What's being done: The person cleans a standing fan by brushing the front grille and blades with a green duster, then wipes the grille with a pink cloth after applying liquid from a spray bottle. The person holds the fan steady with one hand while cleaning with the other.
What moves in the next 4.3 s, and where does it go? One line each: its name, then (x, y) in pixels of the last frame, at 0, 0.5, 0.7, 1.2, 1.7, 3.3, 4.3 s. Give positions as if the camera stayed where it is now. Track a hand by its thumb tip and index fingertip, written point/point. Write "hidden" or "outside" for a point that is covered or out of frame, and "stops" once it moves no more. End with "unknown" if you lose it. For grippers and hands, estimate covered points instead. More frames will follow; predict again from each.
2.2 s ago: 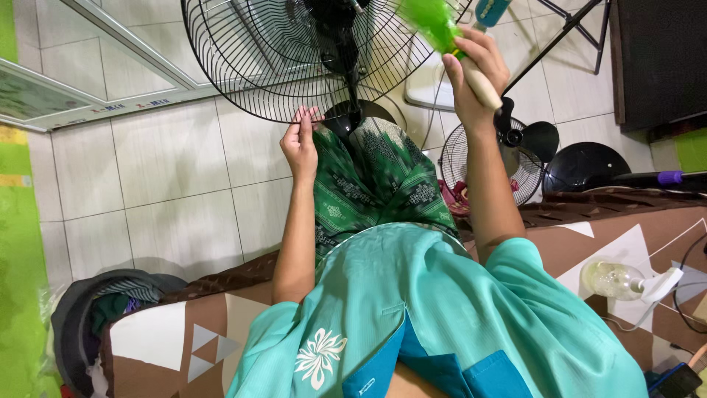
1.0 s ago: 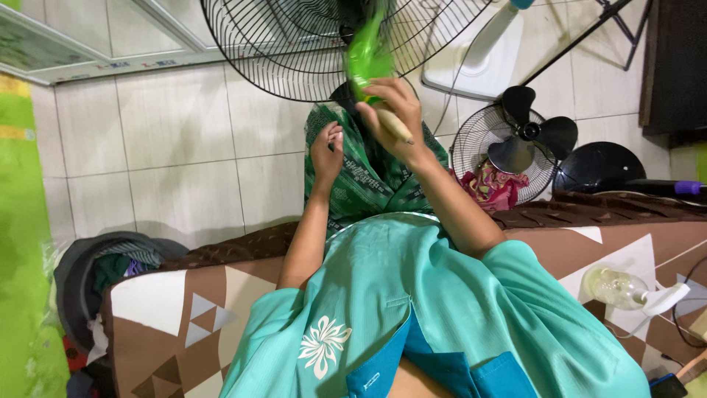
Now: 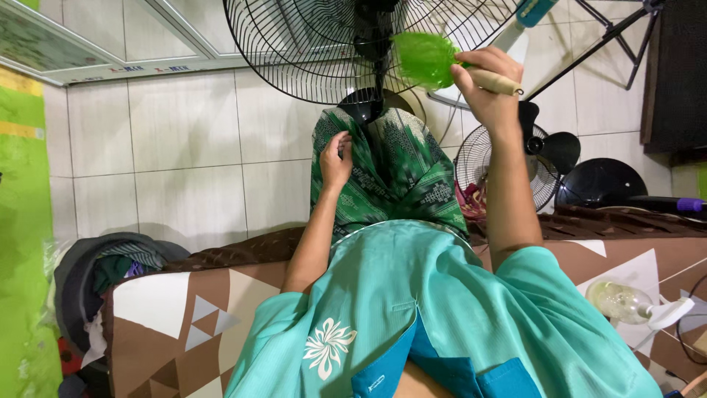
green duster with wooden handle: (447, 66) outside outside outside (333, 39) hidden outside
right hand: (453, 67)/(454, 62) outside outside (399, 5)/outside (346, 76)/(341, 66) unknown

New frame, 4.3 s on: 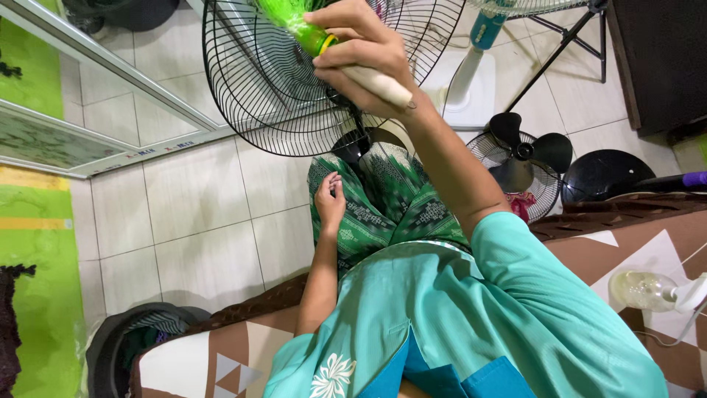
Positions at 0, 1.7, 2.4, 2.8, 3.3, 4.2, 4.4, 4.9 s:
green duster with wooden handle: (316, 38) hidden (426, 74) (386, 116) (478, 46) (361, 127) (409, 41) (439, 44)

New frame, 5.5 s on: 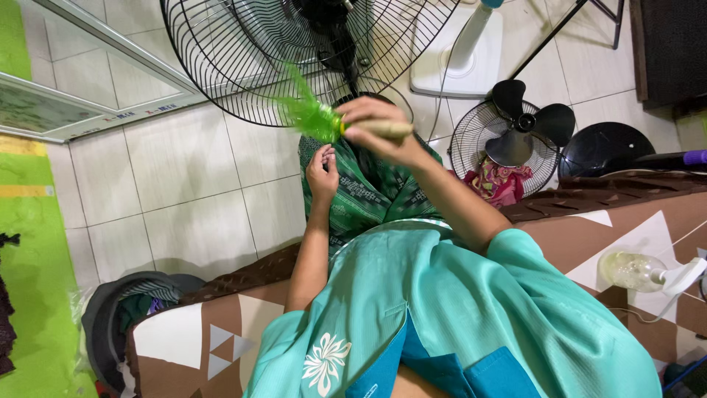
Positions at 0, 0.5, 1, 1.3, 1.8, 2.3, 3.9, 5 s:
green duster with wooden handle: (334, 124) (497, 36) (314, 112) outside (314, 121) outside (405, 10) (406, 24)
right hand: (349, 136)/(348, 131) (468, 18)/(479, 14) (320, 103)/(322, 112) outside (335, 125)/(344, 122) outside outside (439, 36)/(435, 31)

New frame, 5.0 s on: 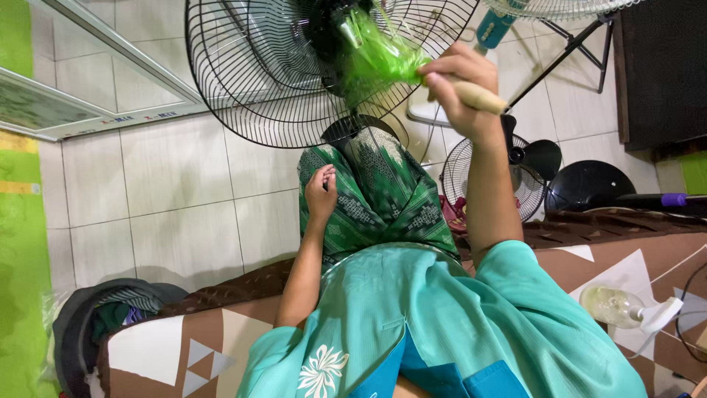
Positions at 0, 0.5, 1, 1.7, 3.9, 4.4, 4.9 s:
green duster with wooden handle: (409, 69) (463, 47) (514, 41) (640, 261) (604, 292) stops
large black wire fan grille: (326, 33) (326, 33) (326, 33) (326, 33) (347, 52) (348, 44) (350, 36)
black plastic ring nut: (336, 26) (336, 26) (336, 26) hidden (384, 41) (381, 33) (381, 27)
left hand: (332, 175)/(330, 165) (332, 170)/(331, 161) (331, 171)/(330, 161) (368, 182)/(369, 172) (309, 144)/(292, 128) stops
right hand: (436, 75)/(432, 70) (450, 73)/(449, 63) (464, 13)/(473, 28) (557, 263)/(567, 258) (362, 30)/(386, 28) (364, 39)/(375, 15) (355, 63)/(356, 47)

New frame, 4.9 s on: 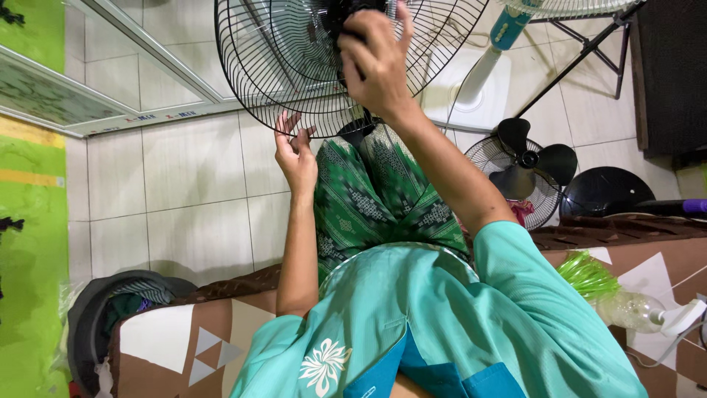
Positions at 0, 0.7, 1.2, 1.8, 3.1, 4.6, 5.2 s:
large black wire fan grille: (348, 27) (350, 31) (350, 30) (352, 31) (340, 43) (390, 86) (407, 202)
black plastic ring nut: (370, 13) (370, 19) (368, 17) (372, 18) (412, 46) (468, 124) (461, 155)
left hand: (301, 130)/(285, 111) (303, 131)/(287, 113) (303, 132)/(288, 115) (304, 132)/(288, 114) (299, 130)/(283, 111) (309, 166)/(304, 147) (303, 179)/(300, 165)
right hand: (347, 49)/(347, 34) (347, 44)/(358, 22) (343, 50)/(348, 27) (345, 44)/(358, 23) (400, 50)/(407, 35) (454, 107)/(449, 116) (458, 138)/(460, 138)

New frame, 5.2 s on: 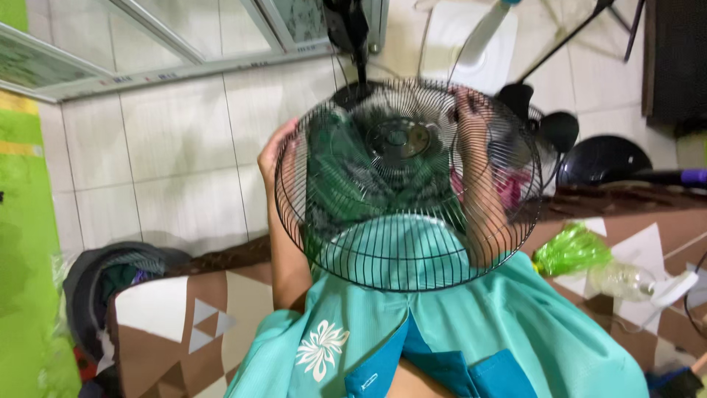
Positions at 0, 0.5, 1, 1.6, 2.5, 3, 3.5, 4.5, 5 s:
green duster with wooden handle: (561, 254) (561, 254) (561, 254) (561, 254) (561, 254) (561, 254) outside (389, 158) (433, 120)
large black wire fan grille: (404, 166) (392, 159) (381, 146) (385, 148) (363, 148) (366, 147) (373, 147) (360, 143) (326, 153)
black plastic ring nut: (464, 111) (478, 114) (508, 144) (481, 174) (535, 222) (562, 311) (559, 305) stops
left hand: (295, 139)/(292, 124) (283, 142)/(288, 134) (281, 140)/(286, 134) (279, 134)/(292, 143) (323, 97)/(321, 114) (327, 98)/(324, 112) (322, 104)/(321, 116) (284, 118)/(252, 113) (243, 157)/(198, 160)
right hand: (460, 93)/(463, 93) (468, 106)/(467, 100) (493, 134)/(493, 130) (484, 153)/(477, 152) (528, 221)/(548, 217) (551, 298)/(585, 301) (527, 261)/(580, 275) (419, 180)/(408, 147) (438, 141)/(438, 135)

